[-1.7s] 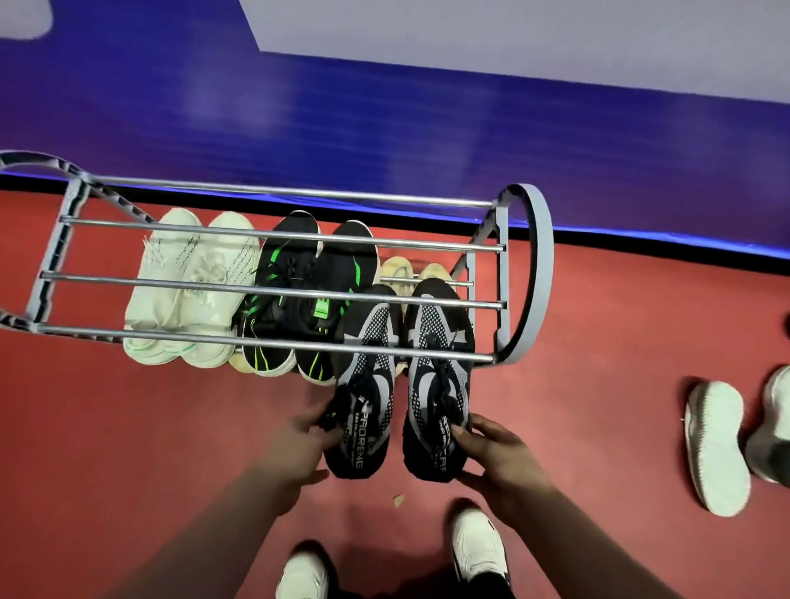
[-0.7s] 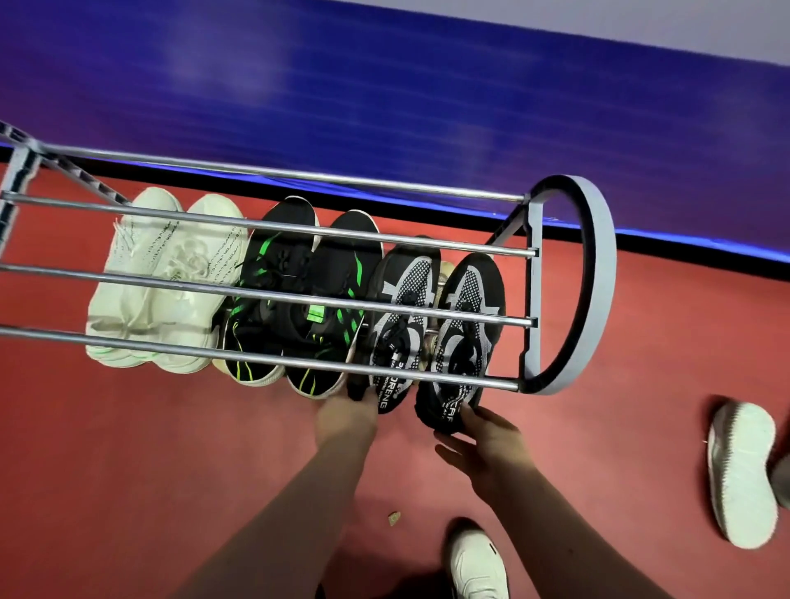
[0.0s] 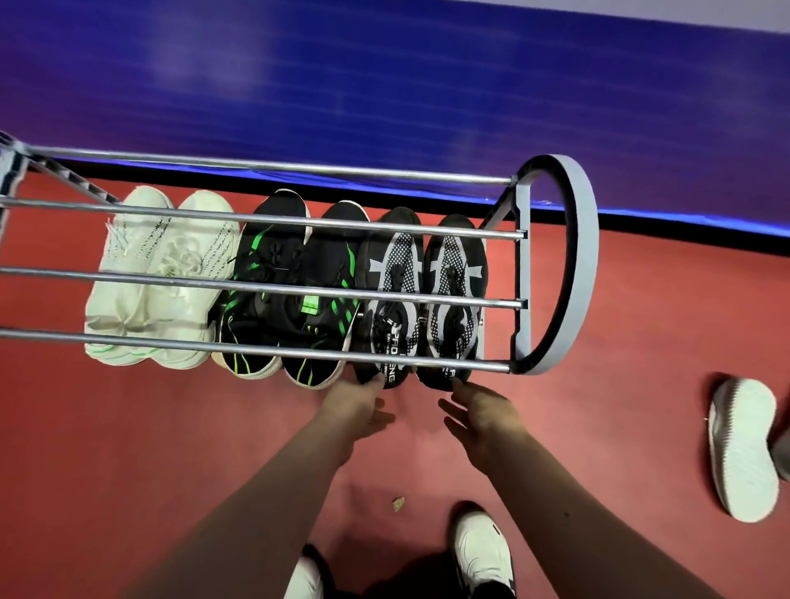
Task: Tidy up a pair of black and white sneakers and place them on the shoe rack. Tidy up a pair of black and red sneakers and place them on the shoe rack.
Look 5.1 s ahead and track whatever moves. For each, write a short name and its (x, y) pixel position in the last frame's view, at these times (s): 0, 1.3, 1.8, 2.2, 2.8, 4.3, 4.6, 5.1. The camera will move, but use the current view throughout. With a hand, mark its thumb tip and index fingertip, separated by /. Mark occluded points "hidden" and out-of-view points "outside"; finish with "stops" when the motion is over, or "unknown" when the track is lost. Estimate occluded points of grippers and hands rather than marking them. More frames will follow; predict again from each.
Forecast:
black and white sneaker: (390, 300) (383, 321) stops
left hand: (384, 377)/(382, 382) outside outside outside outside outside outside outside
right hand: (447, 383)/(447, 380) outside outside outside outside outside outside outside

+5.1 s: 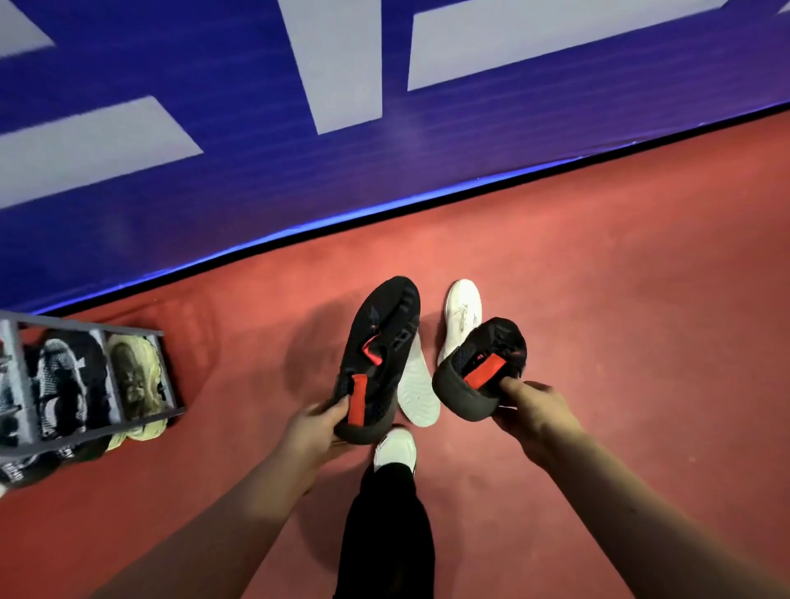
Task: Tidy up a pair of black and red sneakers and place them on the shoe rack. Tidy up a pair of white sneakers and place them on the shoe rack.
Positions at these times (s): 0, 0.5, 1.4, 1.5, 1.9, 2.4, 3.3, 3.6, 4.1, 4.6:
black and red sneaker: (377, 358) (267, 473) outside outside outside outside outside outside stops
black and red sneaker: (481, 368) (358, 469) outside outside outside outside outside outside outside outside
left hand: (352, 402)/(356, 404) (207, 570)/(227, 562) outside outside outside outside outside outside outside (156, 525)/(146, 522)
right hand: (494, 386)/(490, 388) (363, 522)/(380, 545) outside outside outside outside outside outside (14, 526)/(40, 508) (373, 545)/(383, 532)

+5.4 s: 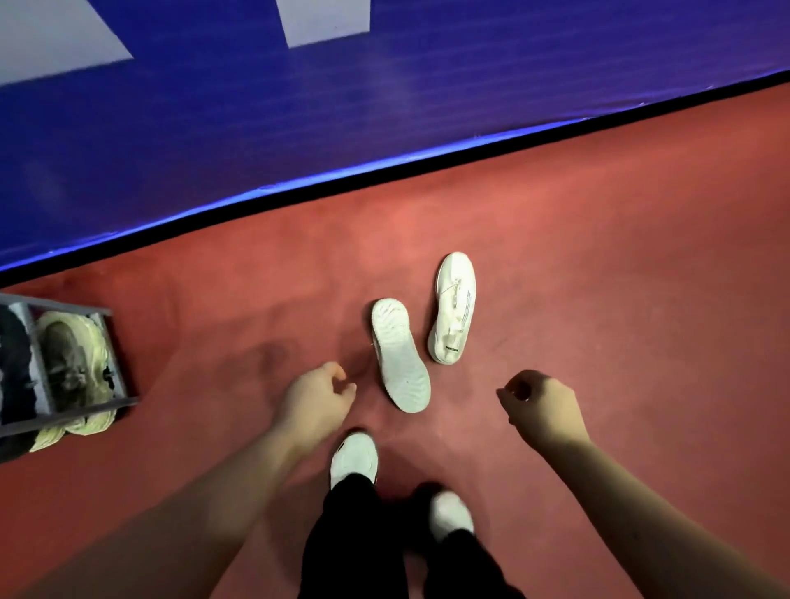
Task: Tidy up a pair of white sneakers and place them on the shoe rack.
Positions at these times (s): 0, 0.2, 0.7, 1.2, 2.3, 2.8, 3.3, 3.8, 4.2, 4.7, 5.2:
white sneaker: (400, 354) (400, 354) (398, 354) (405, 299) (387, 311) (382, 323) (359, 266) hidden hidden hidden hidden
white sneaker: (452, 308) (452, 308) (452, 308) (452, 308) (451, 308) (453, 319) (476, 287) hidden hidden hidden hidden
left hand: (353, 379)/(345, 375) (367, 373)/(359, 370) (365, 304)/(371, 318) (344, 290)/(371, 288) (385, 324)/(381, 339) (372, 342)/(372, 346) (303, 287)/(293, 301) unknown
right hand: (505, 389)/(507, 394) (482, 365)/(483, 368) (406, 333)/(394, 324) (439, 278)/(423, 290) (455, 324)/(460, 334) (467, 336)/(475, 346) (504, 313)/(523, 341) unknown

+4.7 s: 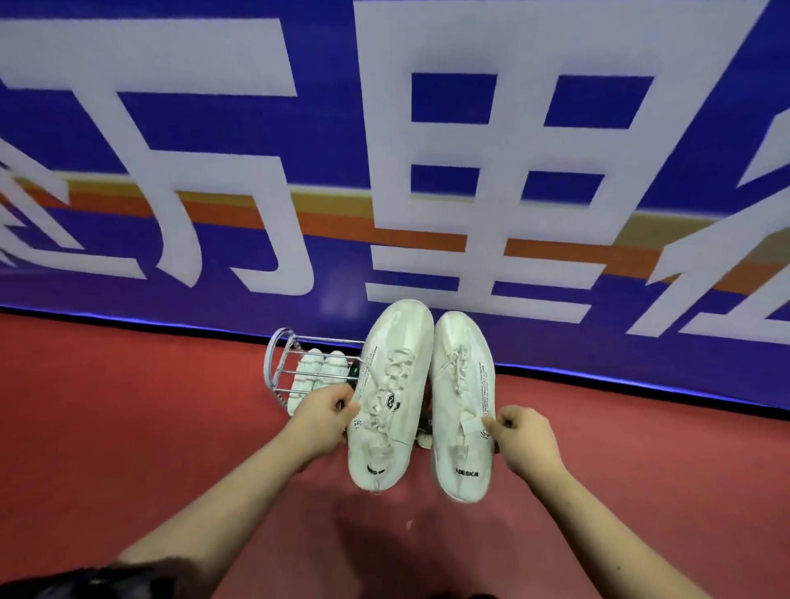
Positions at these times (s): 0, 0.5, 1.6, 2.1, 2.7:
white sneaker: (390, 395) (326, 337) (342, 358) stops
white sneaker: (463, 405) (386, 357) (367, 356) stops
left hand: (355, 407)/(340, 416) (300, 346)/(291, 348) (327, 365)/(323, 365) (325, 369)/(319, 368) (329, 366)/(323, 371)
right hand: (486, 421)/(508, 438) (404, 368)/(413, 380) (379, 372)/(378, 373) stops

